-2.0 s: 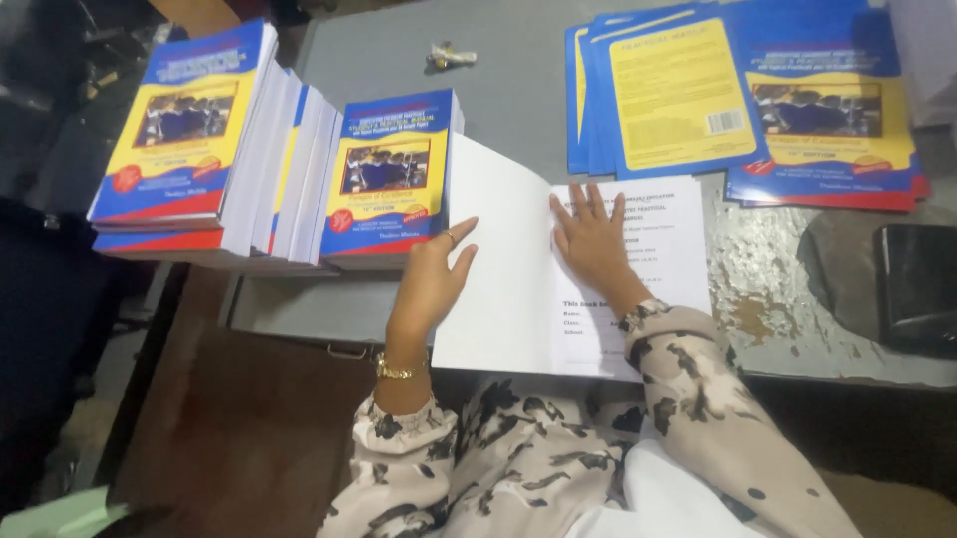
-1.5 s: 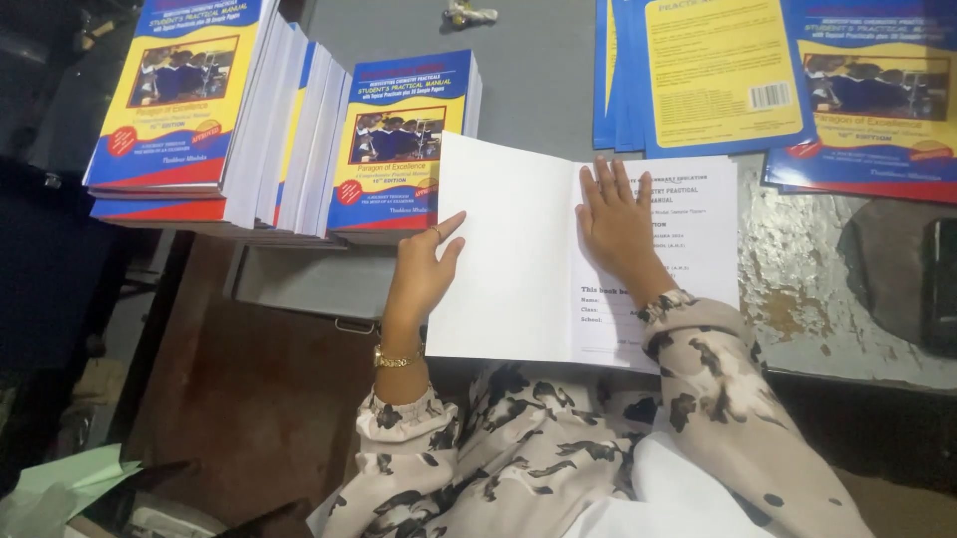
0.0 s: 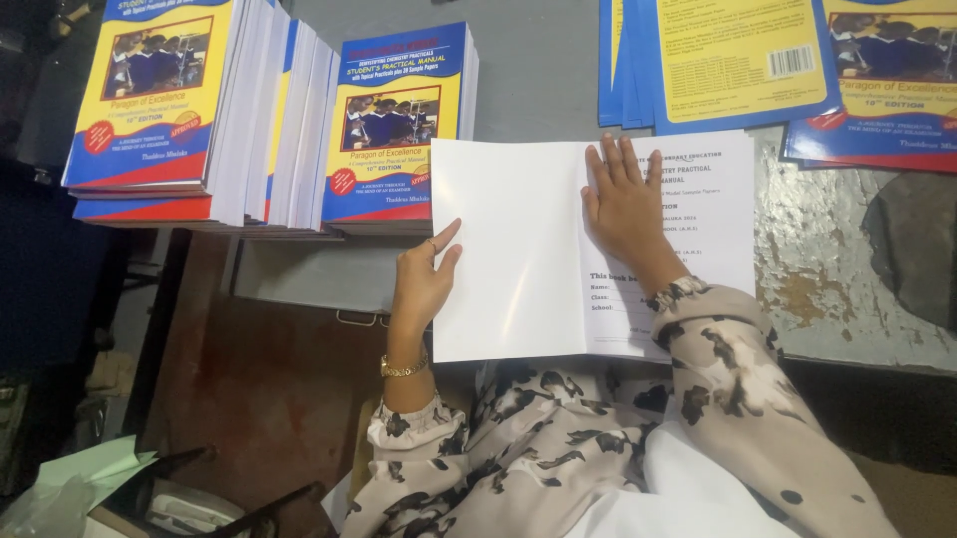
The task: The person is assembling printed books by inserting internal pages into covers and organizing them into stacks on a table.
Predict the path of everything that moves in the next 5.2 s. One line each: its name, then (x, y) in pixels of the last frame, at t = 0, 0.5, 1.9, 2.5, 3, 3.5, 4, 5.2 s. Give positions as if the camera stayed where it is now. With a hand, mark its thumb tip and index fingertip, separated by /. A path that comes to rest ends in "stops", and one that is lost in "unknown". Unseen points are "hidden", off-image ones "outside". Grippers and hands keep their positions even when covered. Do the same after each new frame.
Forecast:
blue, yellow and red front cover with white inside: (508, 250) (510, 251) (511, 253) (559, 251) (560, 257) (564, 259) (561, 249) (561, 259)
block of white printed pages: (668, 247) (668, 246) (671, 247) (730, 265) (735, 261) (738, 263) (733, 258) (734, 256)
left hand: (456, 252)/(454, 226) (456, 254)/(456, 229) (458, 254)/(457, 228) (510, 234)/(514, 207) (502, 258)/(506, 235) (507, 263)/(499, 235) (500, 216)/(496, 238) (503, 232)/(486, 258)
right hand: (584, 187)/(588, 153) (585, 187)/(588, 153) (586, 185)/(588, 152) (651, 194)/(657, 158) stops

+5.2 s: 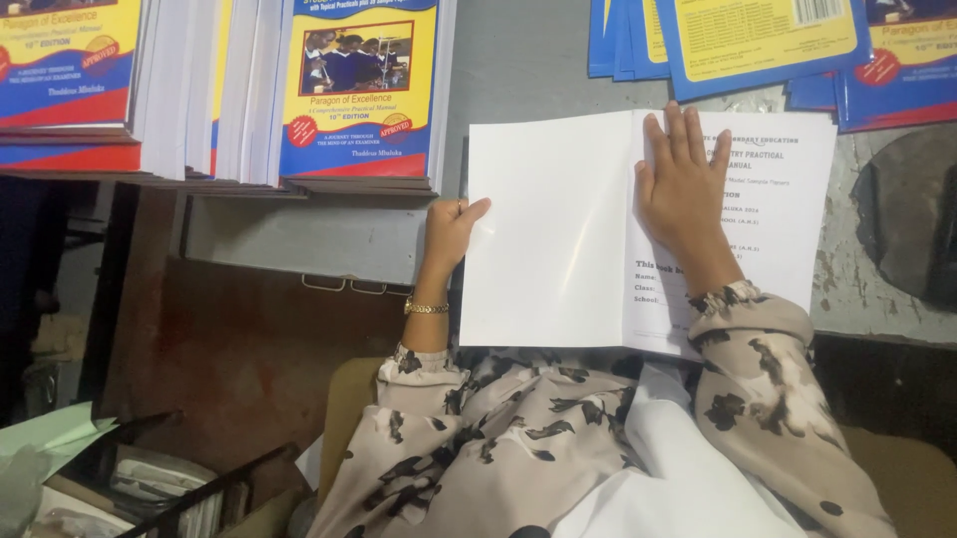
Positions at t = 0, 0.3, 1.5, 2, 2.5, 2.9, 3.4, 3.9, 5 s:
blue, yellow and red front cover with white inside: (546, 232) (546, 233) (542, 233) (554, 215) (572, 246) (576, 249) (569, 235) (565, 238) (561, 253)
block of white printed pages: (725, 235) (725, 236) (717, 232) (737, 243) (757, 252) (758, 252) (764, 230) (755, 226) (753, 221)
left hand: (485, 202)/(466, 230) (485, 203)/(466, 232) (485, 277)/(467, 209) (481, 236)/(471, 177) (490, 268)/(474, 213) (516, 264)/(498, 250) (504, 261)/(486, 256) (496, 265)/(490, 271) (496, 256)/(488, 273)
right hand: (641, 160)/(648, 122) (641, 161)/(648, 122) (672, 368)/(670, 305) (735, 336)/(714, 319) (747, 355)/(725, 336) (739, 257)/(743, 230) (669, 213)/(697, 165) (672, 214)/(692, 170) (660, 182)/(660, 137)

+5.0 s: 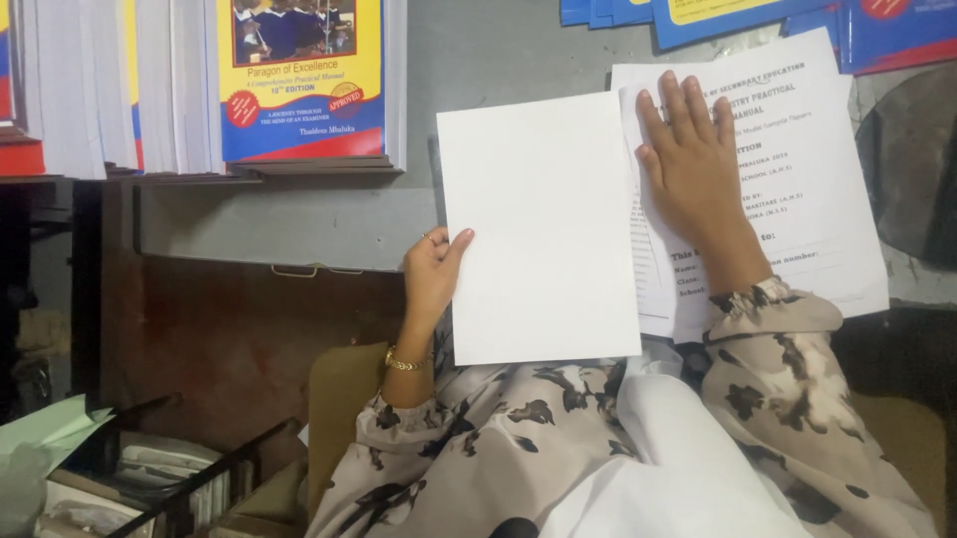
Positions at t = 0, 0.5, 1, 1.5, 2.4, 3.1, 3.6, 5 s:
blue, yellow and red front cover with white inside: (538, 227) (534, 228) (531, 229) (526, 230) (492, 261) outside outside outside
block of white printed pages: (745, 187) (745, 183) (749, 181) (749, 181) (737, 226) (737, 226) (727, 223) (678, 191)
left hand: (470, 233)/(463, 252) (463, 230)/(451, 255) (461, 231)/(445, 258) (459, 230)/(439, 256) (432, 268)/(409, 236) (557, 346)/(579, 328) (605, 319)/(617, 309) (504, 238)/(475, 256)
right hand: (643, 144)/(643, 91) (642, 142)/(640, 91) (641, 139)/(638, 88) (641, 142)/(635, 88) (549, 364)/(558, 255) (919, 66)/(930, 55) (931, 236)/(919, 233) (793, 249)/(825, 204)

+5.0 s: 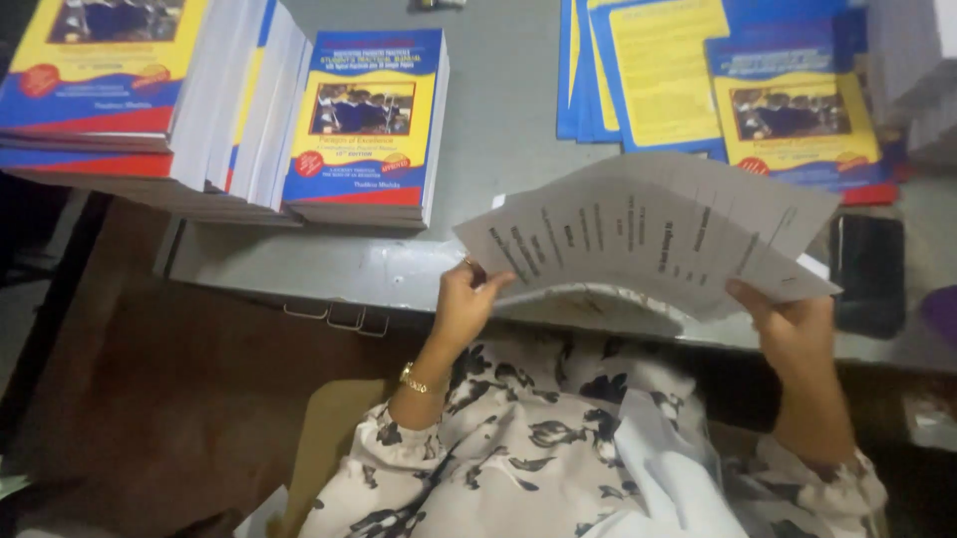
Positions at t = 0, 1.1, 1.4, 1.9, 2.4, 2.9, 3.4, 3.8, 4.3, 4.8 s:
block of white printed pages: (650, 232) (625, 243) (625, 247) (621, 243) (611, 251) (657, 404) (591, 363) (571, 348) (533, 351) (524, 353)
yellow back cover with blue border and barcode: hidden hidden hidden hidden hidden (594, 313) (576, 263) (569, 257) stops
left hand: (513, 275)/(488, 289) (520, 255)/(485, 193) (526, 256)/(492, 196) (526, 251)/(486, 202) (490, 239)/(484, 234) (497, 191)/(534, 188) (503, 113)/(526, 117) (463, 333)/(478, 355) (479, 329)/(497, 336) (485, 334)/(499, 331)
right hand: (734, 285)/(752, 255) (713, 281)/(756, 212) (698, 290)/(747, 212) (679, 276)/(728, 226) (699, 275)/(703, 264) (612, 386)/(607, 365) (575, 352)/(558, 332) (562, 347)/(546, 331) (532, 368)/(538, 330) (547, 357)/(545, 333)

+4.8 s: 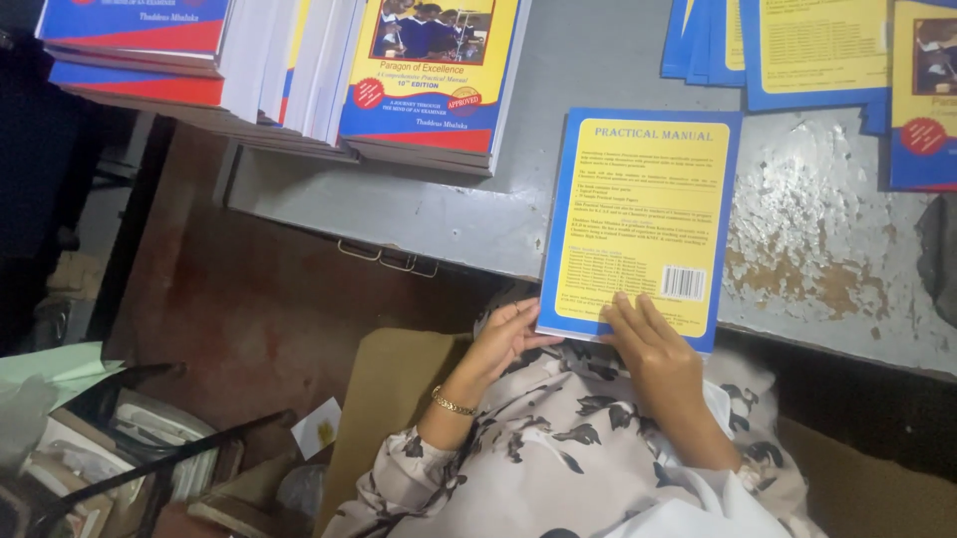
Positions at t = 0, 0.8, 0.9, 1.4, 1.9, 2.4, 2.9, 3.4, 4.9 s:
block of white printed pages: (583, 338) (582, 339) (582, 339) (582, 339) (582, 339) (578, 338) (578, 338) (606, 260) (632, 232)
yellow back cover with blue border and barcode: (640, 227) (641, 227) (642, 229) (642, 230) (641, 229) (639, 229) (642, 229) (665, 199) outside
right hand: (605, 337)/(607, 312) (590, 342)/(608, 311) (589, 341)/(609, 311) (590, 337)/(607, 311) (587, 337)/(607, 310) (585, 336)/(609, 311) (591, 332)/(610, 310) (689, 315)/(688, 313) outside/(914, 121)

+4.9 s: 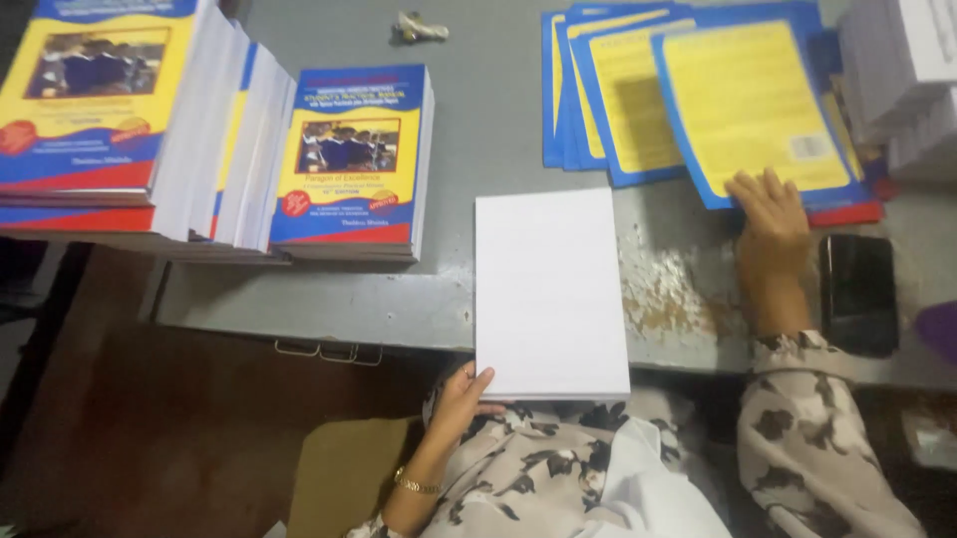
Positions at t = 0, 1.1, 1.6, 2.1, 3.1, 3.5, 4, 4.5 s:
block of white printed pages: (550, 294) (550, 296) (554, 308) (607, 333) (630, 307) (616, 301) (612, 302) (595, 306)
yellow back cover with blue border and barcode: (751, 108) (627, 110) stops
left hand: (493, 372)/(498, 362) (497, 370)/(504, 369) (475, 361)/(474, 343) (491, 325)/(483, 310) (525, 311)/(504, 284) (524, 314)/(494, 278) (498, 310)/(498, 305) (497, 311)/(491, 285)
right hand: (761, 198)/(728, 185) (599, 283)/(583, 279) (624, 374)/(604, 361) (730, 355)/(750, 332) (694, 322)/(719, 279) (670, 319)/(713, 275) (671, 317)/(687, 293) (679, 347)/(672, 323)

